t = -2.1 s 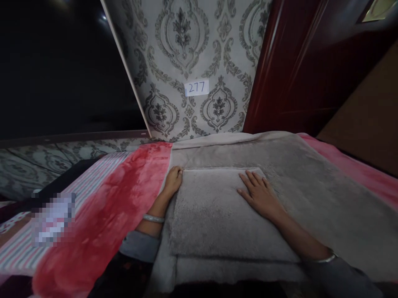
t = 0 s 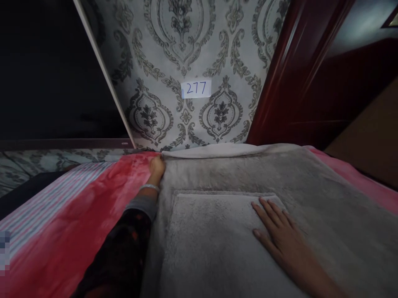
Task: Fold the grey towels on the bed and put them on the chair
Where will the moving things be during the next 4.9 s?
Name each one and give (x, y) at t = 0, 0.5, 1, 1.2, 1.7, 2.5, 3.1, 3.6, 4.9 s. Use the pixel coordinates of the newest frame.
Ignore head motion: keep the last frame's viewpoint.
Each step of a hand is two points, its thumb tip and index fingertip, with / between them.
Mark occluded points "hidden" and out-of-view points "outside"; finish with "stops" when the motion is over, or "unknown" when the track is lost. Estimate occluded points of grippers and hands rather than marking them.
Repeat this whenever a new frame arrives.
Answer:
folded grey towel: (227, 247) (227, 247) (227, 247) (227, 247) (227, 247) (230, 247) (231, 260) (242, 271) (253, 278)
left hand: (161, 160)/(162, 157) (152, 203)/(147, 195) (108, 269)/(117, 249) (199, 231)/(194, 206) (212, 213)/(203, 192) (182, 197)/(180, 190) (183, 194)/(179, 197) (186, 211)/(174, 215) (184, 218)/(176, 231)
right hand: (254, 230)/(251, 204) (253, 229)/(250, 204) (250, 223)/(248, 202) (249, 222)/(248, 200) (250, 219)/(248, 197) (275, 200)/(266, 191) (283, 198)/(285, 206) (366, 289)/outside (332, 281)/(317, 238)

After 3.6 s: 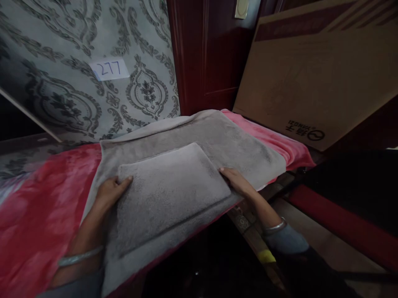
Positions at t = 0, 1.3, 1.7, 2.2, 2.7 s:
left hand: (131, 180)/(122, 186) (127, 183)/(125, 194) (123, 186)/(122, 195) (158, 229)/(151, 205) (156, 241)/(150, 212)
right hand: (218, 170)/(225, 178) (208, 173)/(205, 159) (201, 184)/(200, 170) (191, 194)/(187, 178) (200, 210)/(192, 188)

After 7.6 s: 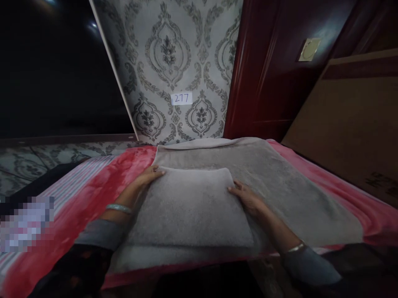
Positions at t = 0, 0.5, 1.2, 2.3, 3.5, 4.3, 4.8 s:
folded grey towel: (192, 205) (194, 206) (191, 211) (195, 213) (193, 214) (191, 209) (198, 194)
left hand: (168, 175)/(164, 171) (154, 212)/(153, 205) (145, 223)/(140, 213) (142, 221)/(144, 211) (162, 192)/(158, 182) unknown
right hand: (227, 188)/(222, 181) (236, 215)/(238, 194) (238, 223)/(234, 209) (238, 201)/(234, 186) (222, 195)/(224, 181) (228, 185)/(225, 182) (227, 216)/(228, 219)

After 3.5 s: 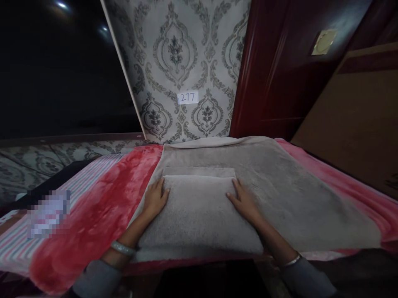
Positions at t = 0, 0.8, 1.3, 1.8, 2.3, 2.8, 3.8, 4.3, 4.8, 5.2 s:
folded grey towel: (199, 210) (197, 205) (204, 190) (201, 190) (201, 193) (192, 191) (189, 198) stops
right hand: (228, 192)/(230, 179) (234, 182)/(232, 179) (234, 213)/(235, 215) (256, 213)/(253, 203) (235, 194)/(232, 187) (230, 205)/(225, 194) (209, 170)/(208, 162) (213, 168)/(211, 161) (212, 167)/(211, 161) (209, 166)/(207, 161)

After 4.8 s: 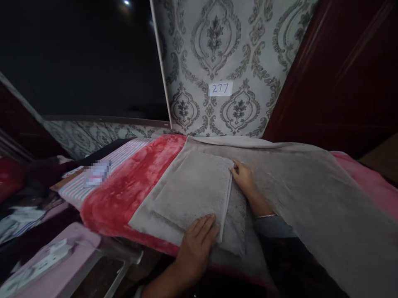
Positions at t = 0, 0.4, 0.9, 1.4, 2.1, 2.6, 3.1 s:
left hand: (210, 239)/(220, 228) (212, 241)/(222, 231) (213, 252)/(228, 243) (164, 204)/(166, 194) (165, 198)/(165, 187) (162, 198)/(163, 187) (161, 197)/(161, 191)
right hand: (230, 168)/(231, 161) (228, 165)/(227, 160) (230, 167)/(227, 162) (231, 208)/(226, 195) (224, 238)/(209, 222) (211, 227)/(198, 210) (210, 229)/(197, 211)

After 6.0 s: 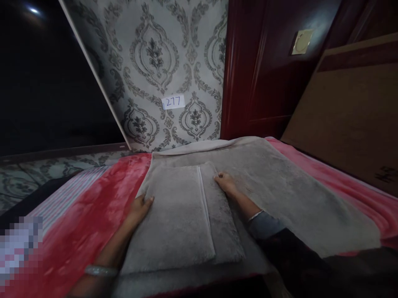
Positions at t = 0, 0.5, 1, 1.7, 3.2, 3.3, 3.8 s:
folded grey towel: (183, 214) (182, 211) (187, 204) (187, 209) (183, 210) stops
left hand: (153, 197)/(150, 202) (155, 178)/(154, 181) (152, 208)/(149, 208) (150, 224)/(146, 219) (190, 262)/(192, 236) (190, 263)/(193, 237) (136, 257)/(129, 240)
right hand: (215, 178)/(215, 180) (210, 170)/(210, 169) (225, 204)/(224, 208) (228, 219)/(234, 225) (216, 258)/(200, 246) (216, 258)/(201, 246) (218, 258)/(200, 242)

